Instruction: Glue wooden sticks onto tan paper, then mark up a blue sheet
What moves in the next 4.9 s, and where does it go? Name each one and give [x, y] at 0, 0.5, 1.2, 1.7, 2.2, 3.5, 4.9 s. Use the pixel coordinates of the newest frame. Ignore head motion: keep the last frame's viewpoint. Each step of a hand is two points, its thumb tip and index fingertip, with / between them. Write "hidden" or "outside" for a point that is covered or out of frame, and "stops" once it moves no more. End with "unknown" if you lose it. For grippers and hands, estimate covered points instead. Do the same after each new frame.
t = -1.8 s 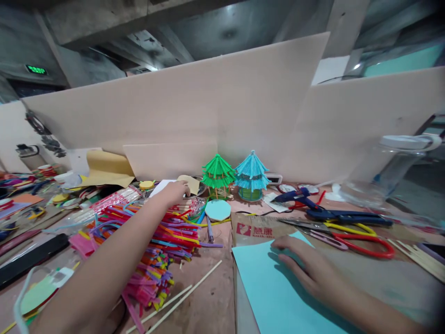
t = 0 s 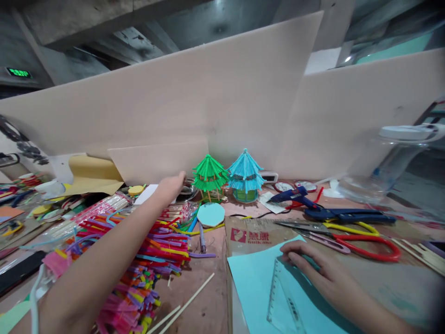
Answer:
clear triangular ruler: [282, 302] [282, 302] [282, 302] [286, 312] [299, 333] [299, 333] outside
clear semicircular protractor: hidden hidden hidden hidden hidden outside [266, 325]
purple pen: [202, 239] [202, 239] [202, 239] [202, 239] hidden [420, 267] [360, 323]
left hand: [186, 190]/[185, 182] [185, 193]/[186, 185] [193, 191]/[194, 184] [190, 190]/[190, 191] [244, 271]/[252, 256] outside outside
right hand: [286, 251]/[281, 254] [285, 252]/[280, 257] [285, 253]/[281, 259] [293, 281]/[280, 281] unknown

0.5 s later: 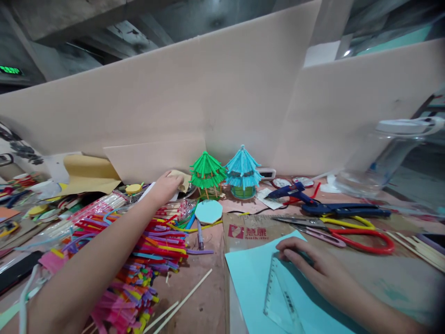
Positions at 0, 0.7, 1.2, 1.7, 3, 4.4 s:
clear triangular ruler: [280, 299] [280, 299] [282, 306] [294, 326] [294, 326] outside
clear semicircular protractor: hidden hidden hidden hidden outside [262, 319]
purple pen: [200, 236] [200, 236] [200, 236] hidden [414, 260] [355, 314]
small tan paper piece: [181, 179] [173, 178] [172, 182] [172, 186] stops
left hand: [183, 191]/[184, 183] [191, 189]/[192, 182] [187, 187]/[187, 188] [240, 267]/[248, 252] outside/[333, 330] outside
right hand: [282, 247]/[277, 252] [282, 248]/[278, 255] [289, 276]/[276, 276] unknown

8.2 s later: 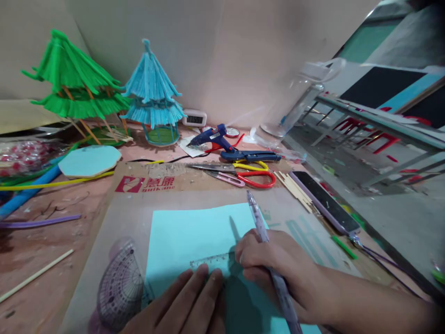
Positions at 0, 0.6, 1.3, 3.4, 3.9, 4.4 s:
purple pen: [271, 260] [250, 264] [276, 255] [272, 258] [268, 241] [251, 223]
left hand: [205, 324]/[218, 298] outside/[218, 309] [210, 332]/[218, 308] [214, 326]/[222, 290] [222, 333]/[226, 288] [238, 330]/[232, 279]
right hand: [246, 274]/[243, 272] [232, 279]/[228, 289] [250, 268]/[254, 266] [242, 266]/[251, 269] [240, 248]/[249, 253] [191, 253]/[218, 236]

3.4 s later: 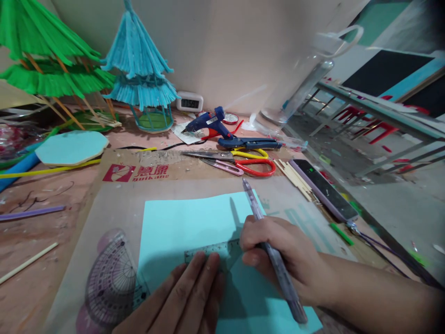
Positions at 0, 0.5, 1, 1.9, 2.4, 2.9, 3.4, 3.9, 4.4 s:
purple pen: [273, 250] [268, 232] [251, 214] [232, 214] [236, 190] [235, 193] [234, 193] [231, 200] [236, 200]
left hand: [210, 316]/[218, 281] [218, 325]/[223, 279] [235, 320]/[229, 270] [237, 332]/[232, 278] [235, 323]/[231, 273] [227, 330]/[224, 276] [217, 329]/[217, 287] [213, 301]/[217, 275] [220, 307]/[219, 276]
right hand: [240, 259]/[250, 262] [238, 240]/[247, 244] [183, 248]/[214, 228] [171, 238]/[204, 232] [192, 197]/[212, 202] [188, 207]/[210, 203] [186, 209]/[209, 204] [183, 211]/[205, 209] [181, 219]/[198, 221]

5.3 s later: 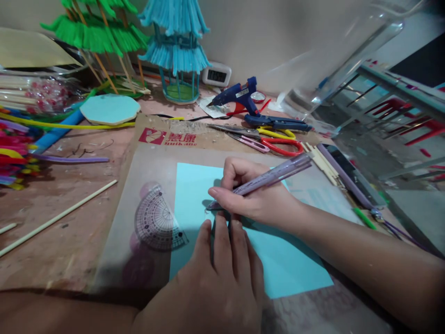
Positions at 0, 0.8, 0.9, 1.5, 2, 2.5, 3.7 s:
purple pen: [261, 182] [261, 183] [262, 182] [261, 183] [261, 183] [268, 180] [312, 162]
left hand: [246, 273]/[247, 241] [252, 273]/[247, 238] [252, 275]/[246, 239] [249, 272]/[247, 240] [249, 274]/[247, 240] [255, 279]/[246, 237] [257, 277]/[244, 236]
right hand: [203, 196]/[231, 193] [204, 197]/[232, 194] [204, 199]/[231, 194] [205, 200]/[232, 194] [205, 201]/[231, 194] [216, 192]/[240, 193] [257, 186]/[286, 187]

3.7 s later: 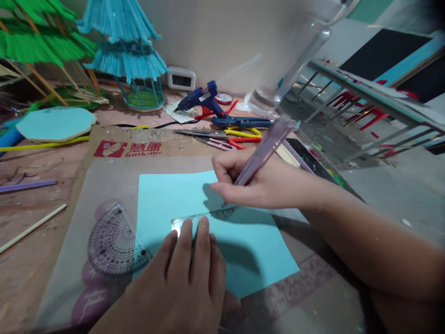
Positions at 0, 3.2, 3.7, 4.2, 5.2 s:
purple pen: [257, 161] [280, 176] [279, 176] [294, 164] [256, 186]
right hand: [215, 190]/[238, 188] [233, 188]/[258, 192] [232, 189]/[260, 191] [231, 178]/[247, 187] [205, 193]/[225, 202]

